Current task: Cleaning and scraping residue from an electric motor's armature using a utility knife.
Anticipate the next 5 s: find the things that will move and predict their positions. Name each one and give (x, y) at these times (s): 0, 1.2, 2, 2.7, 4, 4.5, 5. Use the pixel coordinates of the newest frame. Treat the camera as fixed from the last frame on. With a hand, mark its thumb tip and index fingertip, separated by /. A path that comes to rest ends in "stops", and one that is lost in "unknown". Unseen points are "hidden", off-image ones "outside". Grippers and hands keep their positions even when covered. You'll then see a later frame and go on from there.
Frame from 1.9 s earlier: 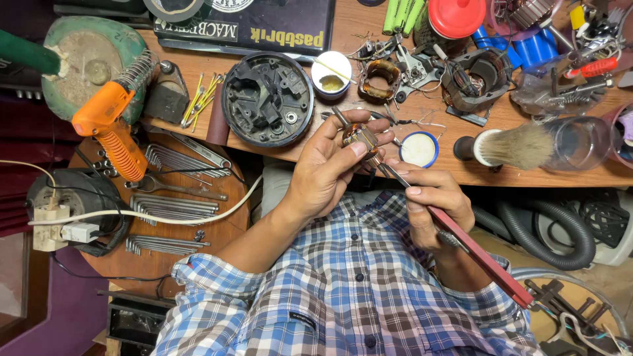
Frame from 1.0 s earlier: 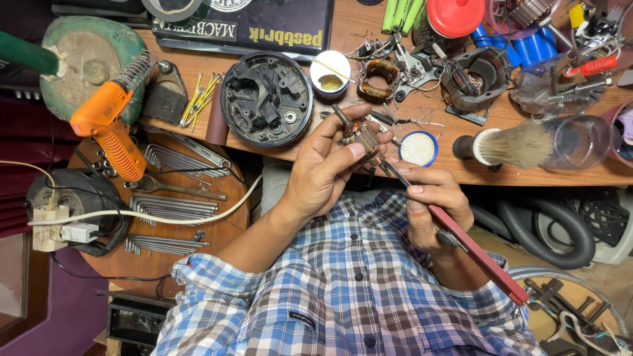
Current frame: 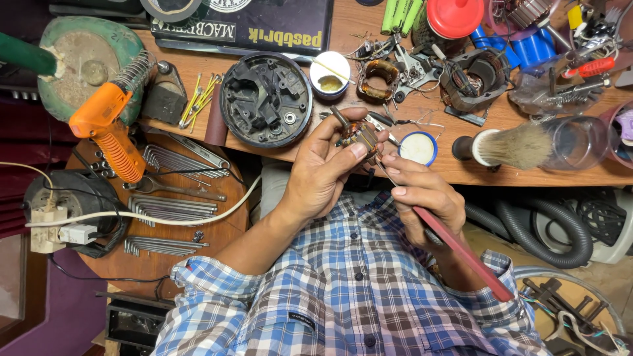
red utility knife: (445, 233) (451, 226) (461, 232) (456, 226) (455, 228) (453, 227) (449, 226)
right hand: (394, 199)/(395, 193) (412, 195)/(411, 189) (409, 200)/(408, 196) (416, 195)/(417, 189) (408, 194)/(408, 190) (413, 196)/(411, 189) (406, 195)/(405, 188)

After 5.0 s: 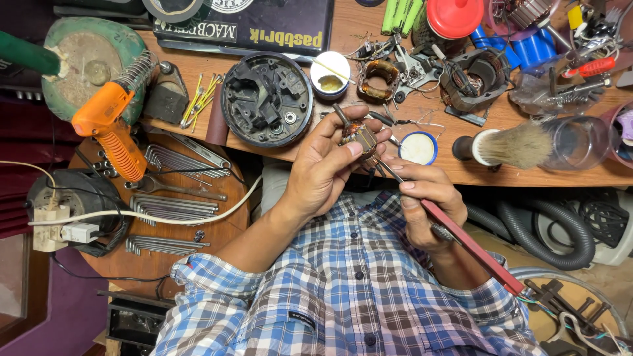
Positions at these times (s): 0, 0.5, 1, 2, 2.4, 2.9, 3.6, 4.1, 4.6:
red utility knife: (450, 225) (444, 232) (445, 232) (455, 229) (453, 228) (451, 226) (451, 224) (458, 212) (456, 215)
right hand: (406, 195)/(405, 188) (398, 199)/(399, 193) (401, 199)/(400, 191) (411, 199)/(410, 193) (408, 198)/(405, 191) (409, 196)/(407, 189) (409, 193)/(409, 187) (419, 186)/(419, 182) (414, 188)/(413, 186)

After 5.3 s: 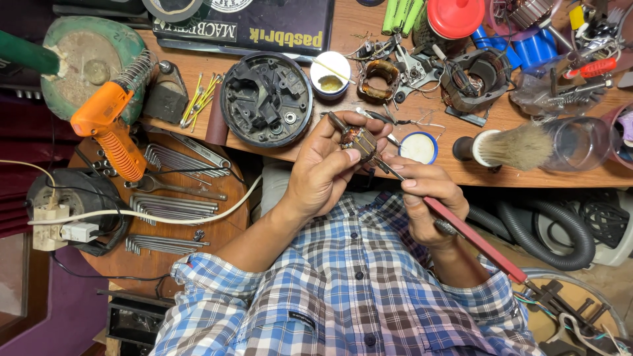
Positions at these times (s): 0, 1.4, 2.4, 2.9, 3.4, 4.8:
red utility knife: (451, 220) (440, 225) (456, 227) (455, 227) (475, 210) (478, 213)
left hand: (359, 154)/(362, 120) (362, 147)/(359, 115) (359, 150)/(364, 115) (358, 156)/(363, 121) (367, 161)/(356, 130) (375, 165)/(357, 145)
right hand: (408, 191)/(407, 188) (402, 186)/(402, 181) (408, 195)/(408, 190) (408, 196)/(407, 192) (432, 181)/(430, 177) (424, 173)/(422, 168)

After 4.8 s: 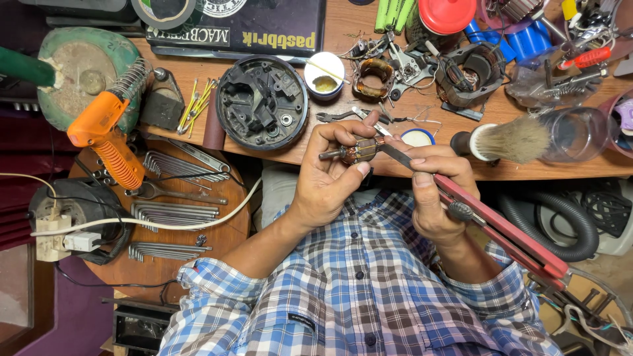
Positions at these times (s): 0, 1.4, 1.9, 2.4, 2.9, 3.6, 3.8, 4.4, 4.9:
small copper-wound motor armature: (360, 151) (357, 142) (356, 141) (354, 139) (353, 137) (355, 139) (346, 132) (352, 138) (351, 138)
red utility knife: (474, 208) (474, 202) (473, 202) (461, 211) (452, 217) (461, 225) (468, 223) (454, 215) (451, 215)
left hand: (369, 163)/(350, 144) (362, 153)/(345, 127) (353, 150)/(346, 122) (349, 147)/(350, 114) (348, 146)/(352, 112) (349, 147)/(352, 113) (339, 140)/(345, 105) (346, 146)/(355, 108) (346, 146)/(354, 110)
right hand: (418, 170)/(416, 164) (423, 168)/(420, 162) (424, 173)/(420, 168) (407, 181)/(405, 175) (400, 184)/(397, 180) (403, 192)/(400, 187) (413, 195)/(406, 189) (405, 185)/(401, 178) (404, 186)/(400, 180)

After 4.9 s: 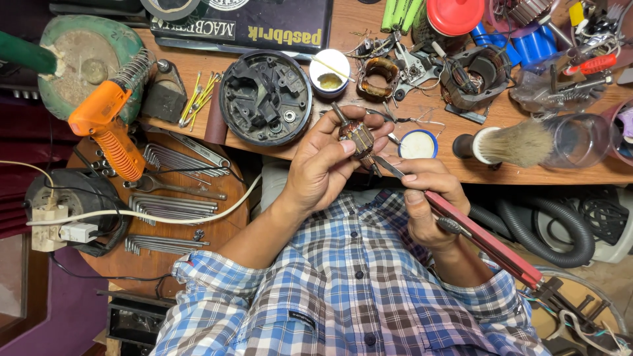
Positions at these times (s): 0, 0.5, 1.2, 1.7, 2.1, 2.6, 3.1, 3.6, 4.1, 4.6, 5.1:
red utility knife: (457, 219) (453, 219) (451, 226) (459, 224) (451, 222) (446, 224) (438, 224) (444, 222) (443, 222) (434, 223) (425, 229)
right hand: (410, 188)/(406, 182) (408, 189)/(404, 183) (400, 191)/(398, 187) (413, 193)/(410, 186) (405, 190)/(402, 183) (400, 191)/(398, 183) (400, 192)/(398, 184) (409, 191)/(407, 185) (405, 192)/(404, 183) (394, 189)/(394, 183) (384, 192)/(385, 188)

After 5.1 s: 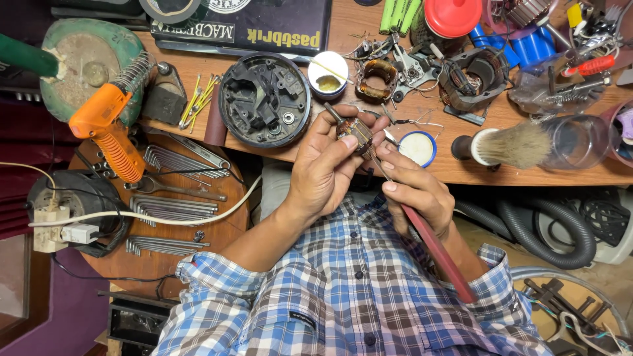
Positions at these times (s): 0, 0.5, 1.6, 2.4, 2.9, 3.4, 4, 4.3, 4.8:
red utility knife: (424, 229) (434, 227) (448, 218) (423, 227) (432, 217) (424, 225) (434, 214) (445, 218) (461, 222)
right hand: (383, 192)/(384, 188) (401, 184)/(404, 179) (406, 190)/(406, 184) (383, 193)/(383, 190) (388, 184)/(387, 179) (381, 188)/(382, 185) (394, 181)/(392, 179) (398, 185)/(399, 181) (411, 192)/(408, 188)

